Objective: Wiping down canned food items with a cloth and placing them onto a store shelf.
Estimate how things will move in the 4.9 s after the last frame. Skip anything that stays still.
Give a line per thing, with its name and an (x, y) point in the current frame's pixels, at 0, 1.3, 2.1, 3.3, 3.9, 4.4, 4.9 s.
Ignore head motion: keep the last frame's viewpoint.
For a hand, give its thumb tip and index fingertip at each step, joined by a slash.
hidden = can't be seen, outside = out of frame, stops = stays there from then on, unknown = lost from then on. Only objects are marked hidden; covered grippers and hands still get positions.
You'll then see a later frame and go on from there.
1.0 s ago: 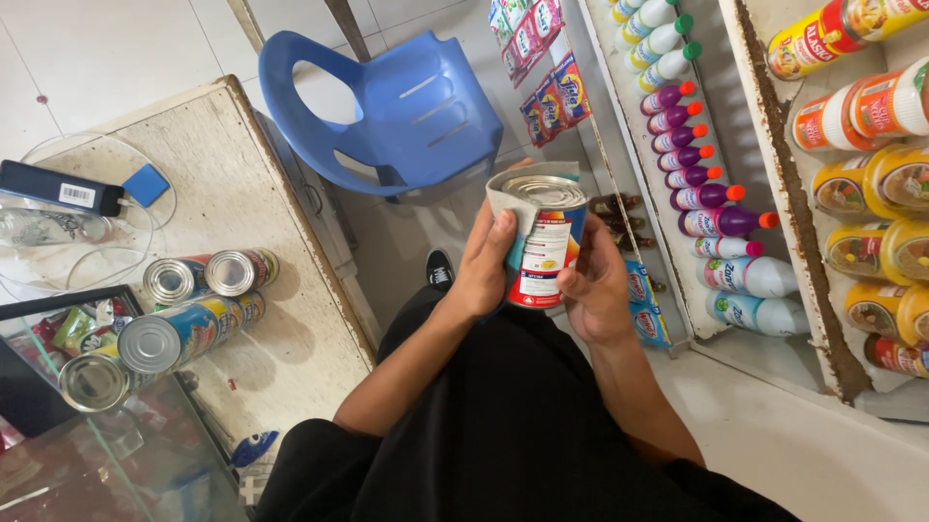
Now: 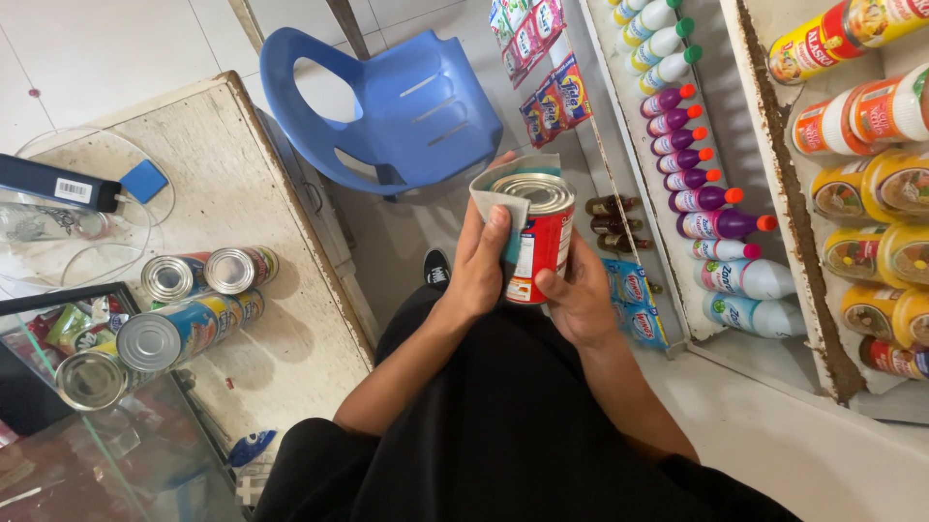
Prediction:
red and blue milk can: (534, 239) (528, 250) (537, 256) (516, 251) (513, 248) (513, 231) (504, 224)
teal and grey cloth: (502, 207) (506, 203) (510, 210) (490, 207) (495, 191) (489, 178) (545, 203)
left hand: (503, 212)/(509, 154) (546, 231)/(514, 155) (546, 239)/(516, 160) (522, 227)/(504, 173) (496, 206)/(496, 198) (484, 184)/(496, 202) (506, 198)/(502, 193)
right hand: (535, 277)/(539, 218) (518, 275)/(535, 218) (583, 246)/(551, 220) (565, 326)/(576, 340) (541, 221)/(517, 224) (550, 220)/(545, 215) (524, 236)/(532, 236)

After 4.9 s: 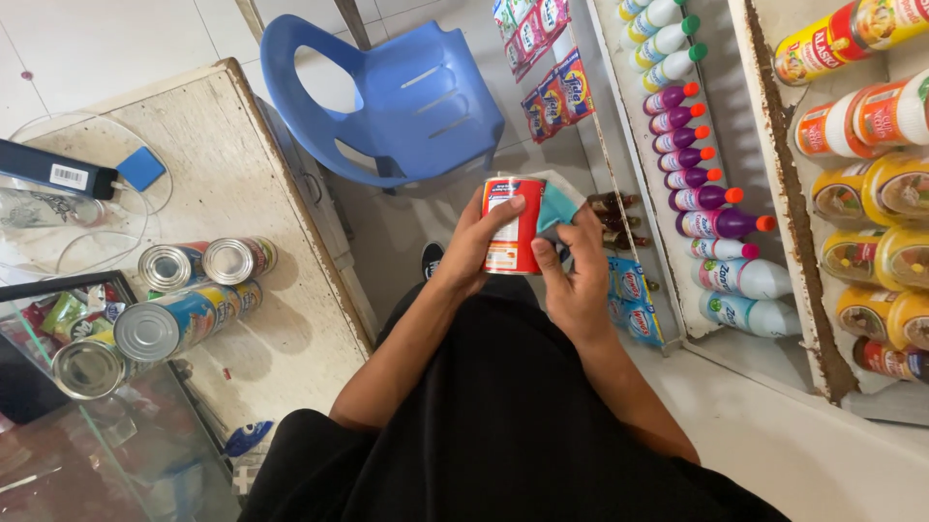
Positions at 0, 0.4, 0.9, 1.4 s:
teal and grey cloth: (556, 206) (517, 214) (520, 210) (545, 220)
left hand: (515, 201)/(510, 194) (510, 205)/(487, 163) (516, 213)/(490, 163) (537, 234)/(510, 161)
right hand: (533, 240)/(541, 240) (524, 273)/(519, 221) (552, 244)/(532, 190) (539, 239)/(571, 182)

